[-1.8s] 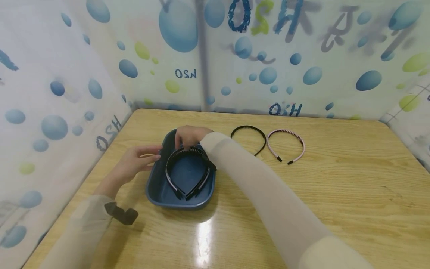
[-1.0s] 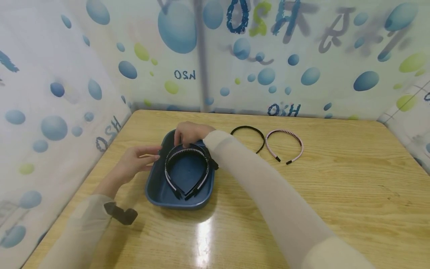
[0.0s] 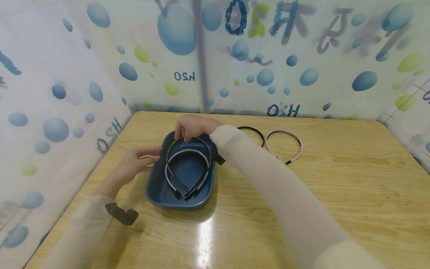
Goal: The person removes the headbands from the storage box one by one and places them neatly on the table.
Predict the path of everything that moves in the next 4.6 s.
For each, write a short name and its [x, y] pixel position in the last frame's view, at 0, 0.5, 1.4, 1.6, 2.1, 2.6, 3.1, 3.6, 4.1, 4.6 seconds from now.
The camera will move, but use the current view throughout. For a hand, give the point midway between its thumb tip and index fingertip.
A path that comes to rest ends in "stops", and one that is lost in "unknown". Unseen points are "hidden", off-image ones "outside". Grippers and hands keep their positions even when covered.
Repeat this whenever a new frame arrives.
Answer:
black toothed headband: [188, 161] [187, 156] [202, 147] [209, 145] [223, 141] [239, 139] [252, 139] [267, 140] [283, 140] [294, 139]
right hand: [177, 139] [174, 135] [190, 125] [196, 123] [211, 119] [226, 118] [242, 118] [258, 119] [272, 119] [286, 118]

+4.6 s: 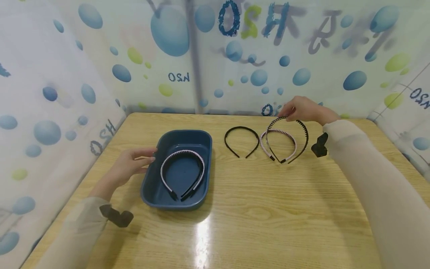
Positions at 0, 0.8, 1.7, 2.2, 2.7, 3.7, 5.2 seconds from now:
black toothed headband: [288, 138] [305, 134] [315, 138] [316, 140] [316, 144] [314, 147] [316, 148]
right hand: [279, 118] [296, 114] [307, 119] [307, 123] [307, 128] [304, 132] [295, 126]

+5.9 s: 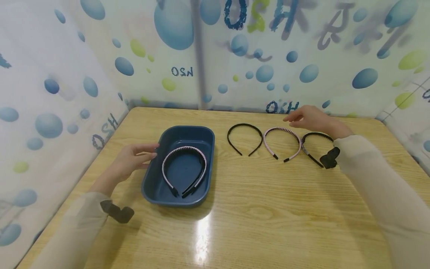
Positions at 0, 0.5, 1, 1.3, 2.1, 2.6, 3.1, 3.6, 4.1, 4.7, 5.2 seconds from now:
right hand: [283, 123] [264, 124] [238, 128] [228, 130] [204, 135] [191, 137] [181, 140] [174, 142] [173, 146] [174, 149] [176, 150]

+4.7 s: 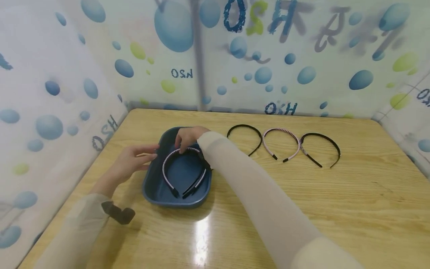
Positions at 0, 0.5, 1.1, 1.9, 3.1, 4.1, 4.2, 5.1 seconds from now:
pink headband with black teeth and tips: [185, 171] [185, 171] [185, 171] [185, 169] [181, 167] [187, 158] [189, 157] [217, 141]
right hand: [174, 150] [176, 151] [177, 149] [176, 146] [170, 144] [174, 134] [177, 133] [211, 115]

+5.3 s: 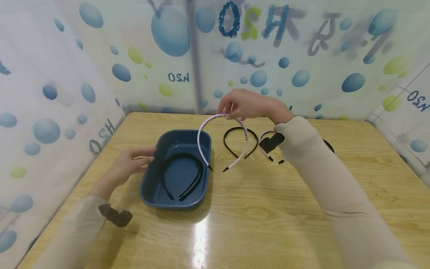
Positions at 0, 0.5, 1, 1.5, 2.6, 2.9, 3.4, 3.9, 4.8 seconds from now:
pink headband with black teeth and tips: [222, 140] [236, 140] [243, 149] [243, 160] [241, 177] [240, 180] stops
right hand: [218, 116] [234, 118] [241, 127] [239, 139] [235, 157] [235, 159] [234, 162] [234, 162] [228, 150]

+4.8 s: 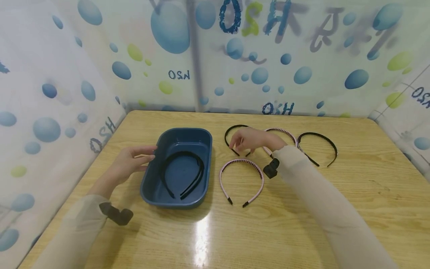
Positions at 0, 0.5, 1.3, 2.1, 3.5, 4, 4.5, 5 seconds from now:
right hand: [229, 149] [217, 144] [196, 145] [178, 147] [167, 153] [171, 153] [174, 153] [175, 151]

